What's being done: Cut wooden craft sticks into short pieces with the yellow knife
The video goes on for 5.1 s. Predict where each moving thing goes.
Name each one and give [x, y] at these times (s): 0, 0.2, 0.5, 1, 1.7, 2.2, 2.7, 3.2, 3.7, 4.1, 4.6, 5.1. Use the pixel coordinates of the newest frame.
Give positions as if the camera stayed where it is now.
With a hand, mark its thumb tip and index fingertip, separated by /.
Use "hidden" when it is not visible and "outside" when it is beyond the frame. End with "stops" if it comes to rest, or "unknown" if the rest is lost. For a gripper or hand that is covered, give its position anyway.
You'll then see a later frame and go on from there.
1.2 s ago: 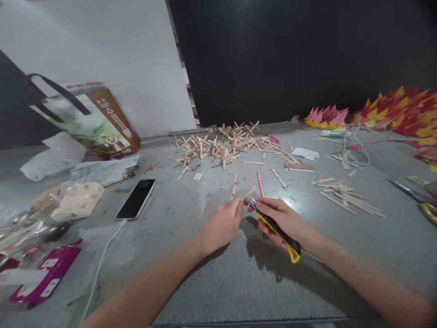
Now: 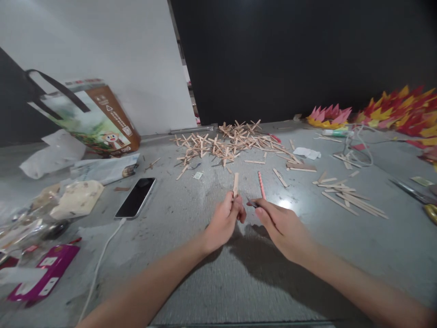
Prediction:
yellow and black utility knife: [258, 206] [261, 211] [256, 214] [257, 214] [258, 213] [257, 211] [255, 210] [248, 205] stops
wooden craft stick: [236, 187] [239, 188] [244, 192] [245, 193] [247, 193] [249, 194] [248, 197] [245, 198] stops
left hand: [241, 196]/[241, 208] [241, 198]/[242, 212] [243, 204]/[242, 214] [242, 205]/[242, 214] [241, 204]/[240, 215] [240, 206]/[240, 216] [241, 211]/[244, 218] [234, 213]/[238, 216] [236, 212]/[237, 214] [236, 212]/[235, 217] [239, 207]/[237, 210] [240, 207]/[237, 212]
right hand: [257, 209]/[250, 210] [253, 212]/[247, 209] [251, 214]/[243, 209] [250, 214]/[242, 207] [252, 213]/[242, 209] [252, 210]/[242, 209] [256, 214]/[251, 216] [258, 214]/[248, 204] [259, 218]/[247, 204] [264, 223]/[249, 202] stops

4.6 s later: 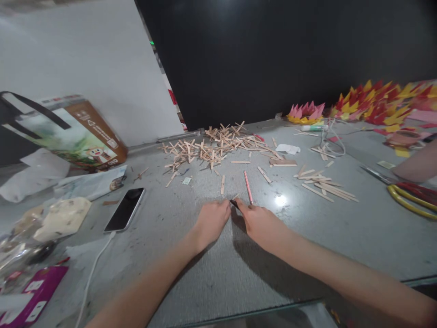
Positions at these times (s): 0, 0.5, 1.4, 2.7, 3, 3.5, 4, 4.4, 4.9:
yellow and black utility knife: [236, 204] [235, 204] [235, 204] [236, 204] [239, 205] [248, 208] [248, 208] [249, 219] [251, 207]
wooden craft stick: [234, 198] [233, 199] [234, 198] [234, 197] [225, 188] [227, 189] [228, 190] [229, 192] [228, 187]
left hand: [228, 208]/[227, 211] [229, 207]/[227, 213] [230, 207]/[227, 211] [229, 205]/[227, 211] [223, 196]/[220, 209] [223, 198]/[221, 210] [225, 200]/[224, 211] [225, 201]/[226, 210] [223, 196]/[223, 210]
right hand: [251, 220]/[237, 200] [250, 218]/[236, 198] [250, 220]/[236, 198] [252, 220]/[237, 200] [242, 211]/[233, 198] [241, 208]/[236, 207] [240, 208]/[237, 211] [238, 205]/[246, 220] [242, 198]/[250, 214]

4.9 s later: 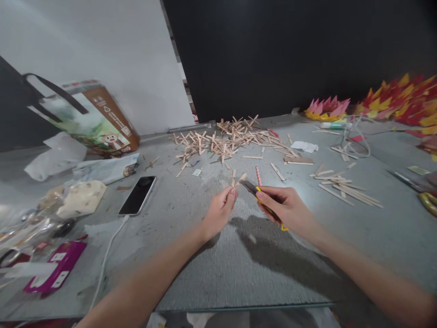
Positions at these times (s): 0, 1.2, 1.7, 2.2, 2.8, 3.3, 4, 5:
yellow and black utility knife: [265, 202] [267, 194] [269, 192] [271, 187] [260, 200] [260, 201] [259, 202] [260, 207]
wooden craft stick: [240, 180] [239, 194] [241, 195] [255, 203] [241, 186] stops
left hand: [235, 190]/[234, 203] [241, 195]/[238, 205] [231, 189]/[237, 208] [254, 207]/[248, 223] [239, 195]/[242, 205] [237, 197]/[241, 204] [234, 199]/[239, 202] [233, 202]/[237, 202]
right hand: [256, 193]/[263, 210] [254, 195]/[260, 205] [255, 195]/[260, 204] [261, 189]/[264, 196] [253, 202]/[245, 196] [254, 201]/[246, 192] [253, 201]/[247, 192] [250, 202]/[243, 196]

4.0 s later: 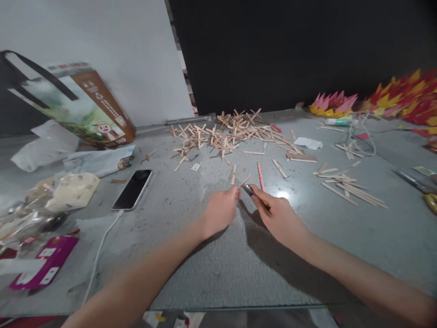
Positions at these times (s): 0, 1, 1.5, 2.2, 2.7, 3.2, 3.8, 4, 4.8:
yellow and black utility knife: [260, 200] [261, 204] [260, 200] [260, 204] [267, 211] [266, 195] [271, 189] [272, 189] [276, 188]
left hand: [234, 195]/[239, 199] [233, 198]/[237, 199] [234, 196]/[238, 197] [232, 198]/[237, 197] [233, 193]/[239, 195] [238, 185]/[242, 185] [247, 194]/[242, 199] [246, 193]/[240, 198] [226, 177]/[222, 183]
right hand: [254, 199]/[248, 189] [251, 199]/[243, 193] [253, 197]/[247, 188] [250, 199]/[242, 191] [251, 195]/[242, 189] [256, 193]/[250, 183] [258, 188]/[266, 197] [259, 188]/[266, 198] [258, 187]/[261, 194]

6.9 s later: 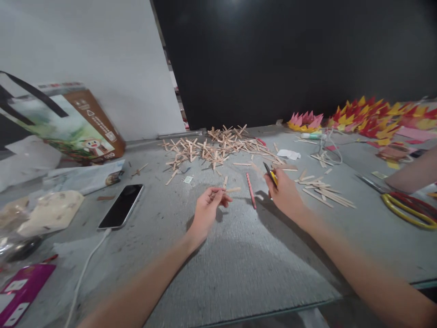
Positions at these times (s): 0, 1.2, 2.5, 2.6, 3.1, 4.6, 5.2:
yellow and black utility knife: [272, 177] [261, 192] [262, 189] [264, 186] [272, 192] stops
wooden craft stick: [229, 190] [233, 193] [229, 193] [230, 193] [220, 196] [241, 213] [243, 216]
wooden craft stick: hidden [238, 185] [229, 192] [230, 194] [226, 189] [239, 217] [241, 220]
left hand: [224, 191]/[225, 193] [233, 197]/[234, 194] [231, 194]/[231, 199] [232, 195]/[229, 199] [228, 194]/[226, 195] [245, 211]/[241, 215] [248, 215]/[243, 219]
right hand: [266, 178]/[266, 180] [252, 195]/[246, 192] [255, 189]/[254, 192] [260, 188]/[262, 192] [247, 164]/[247, 164] [239, 163]/[238, 163] [257, 153]/[259, 156]

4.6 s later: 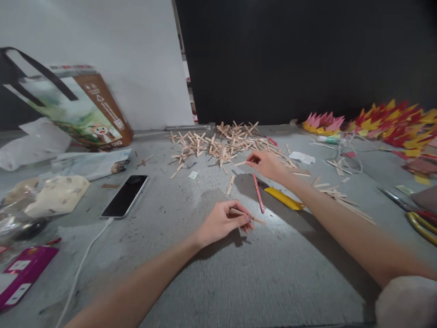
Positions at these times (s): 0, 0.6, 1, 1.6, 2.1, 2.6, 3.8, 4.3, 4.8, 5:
wooden craft stick: [249, 217] [250, 220] [249, 217] [249, 216] [248, 215] [247, 213] [241, 206] stops
wooden craft stick: [246, 221] [248, 226] [247, 220] [246, 218] [246, 219] [246, 216] [244, 205] stops
flat brown strip: hidden hidden [297, 169] [296, 169] [298, 165] [311, 162] [310, 171] stops
left hand: [253, 216]/[248, 219] [256, 221]/[250, 224] [253, 216]/[247, 218] [253, 216]/[246, 218] [253, 216]/[246, 217] [251, 213]/[245, 215] [251, 211]/[241, 200] [252, 214]/[248, 207] stops
right hand: [248, 162]/[247, 162] [269, 154]/[270, 157] [296, 169]/[296, 167] [296, 171]/[293, 173] [303, 164]/[300, 166] [311, 158]/[313, 162] [319, 158]/[318, 161] [385, 158]/[375, 163] [385, 161]/[374, 164] [332, 171]/[334, 171]

